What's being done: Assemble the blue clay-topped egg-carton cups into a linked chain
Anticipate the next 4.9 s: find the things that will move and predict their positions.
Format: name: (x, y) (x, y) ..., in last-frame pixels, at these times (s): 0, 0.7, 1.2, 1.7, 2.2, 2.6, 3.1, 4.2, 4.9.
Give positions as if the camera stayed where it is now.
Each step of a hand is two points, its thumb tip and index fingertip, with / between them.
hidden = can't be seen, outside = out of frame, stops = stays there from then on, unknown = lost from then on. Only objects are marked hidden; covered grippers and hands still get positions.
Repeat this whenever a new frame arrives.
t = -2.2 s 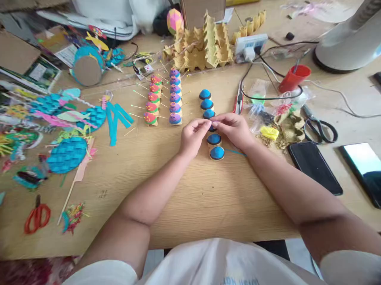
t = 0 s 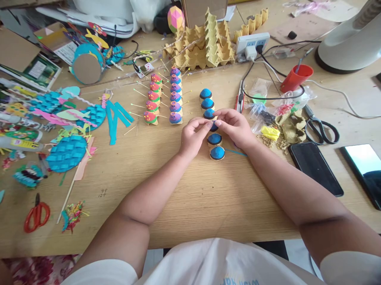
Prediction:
right hand: (215, 122)/(213, 117) (216, 118)/(218, 125) (216, 118)/(217, 128) (214, 121)/(217, 125) (215, 120)/(218, 125) (214, 121)/(218, 127) (215, 119)/(218, 127) (216, 117)/(215, 128) (220, 114)/(217, 128)

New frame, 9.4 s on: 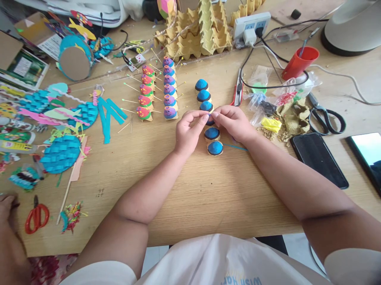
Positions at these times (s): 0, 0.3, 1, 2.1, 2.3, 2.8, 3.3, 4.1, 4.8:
left hand: (207, 115)/(208, 114) (207, 115)/(207, 116) (207, 115)/(208, 117) (209, 118)/(209, 116) (210, 118)/(210, 117) (206, 116)/(208, 112) (208, 116)/(209, 118) (209, 117)/(208, 121) (210, 119)/(208, 123)
right hand: (210, 113)/(211, 121) (210, 114)/(210, 122) (211, 113)/(213, 123) (210, 117)/(215, 122) (210, 116)/(214, 123) (211, 117)/(214, 121) (210, 118)/(215, 125) (209, 115)/(213, 127) (209, 116)/(214, 129)

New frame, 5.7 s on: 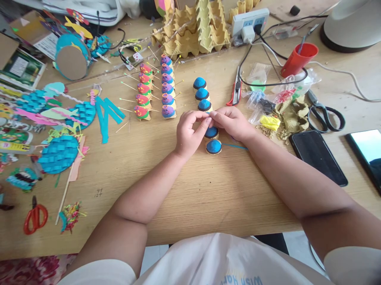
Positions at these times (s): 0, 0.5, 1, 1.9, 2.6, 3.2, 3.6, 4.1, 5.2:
left hand: (211, 118)/(209, 118) (210, 117)/(208, 121) (209, 117)/(209, 117) (205, 115)/(208, 115) (209, 117)/(209, 114) (208, 116)/(207, 118) (206, 115)/(207, 119) (209, 117)/(210, 116) (197, 111)/(207, 114)

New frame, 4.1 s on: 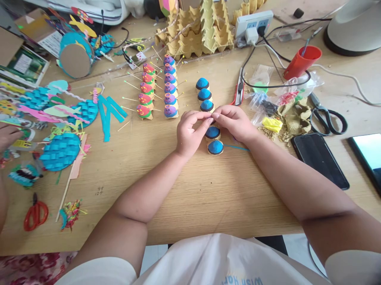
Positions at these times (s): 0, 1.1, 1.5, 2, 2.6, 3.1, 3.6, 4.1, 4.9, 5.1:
left hand: (212, 118)/(212, 116) (200, 111)/(210, 115) (200, 112)/(211, 114) (208, 114)/(211, 114) (214, 117)/(212, 118) stops
right hand: (212, 114)/(213, 122) (212, 111)/(211, 127) (211, 112)/(211, 127) (212, 111)/(212, 125) (211, 111)/(220, 126) (214, 110)/(214, 126) (214, 107)/(219, 127) (213, 112)/(216, 121) stops

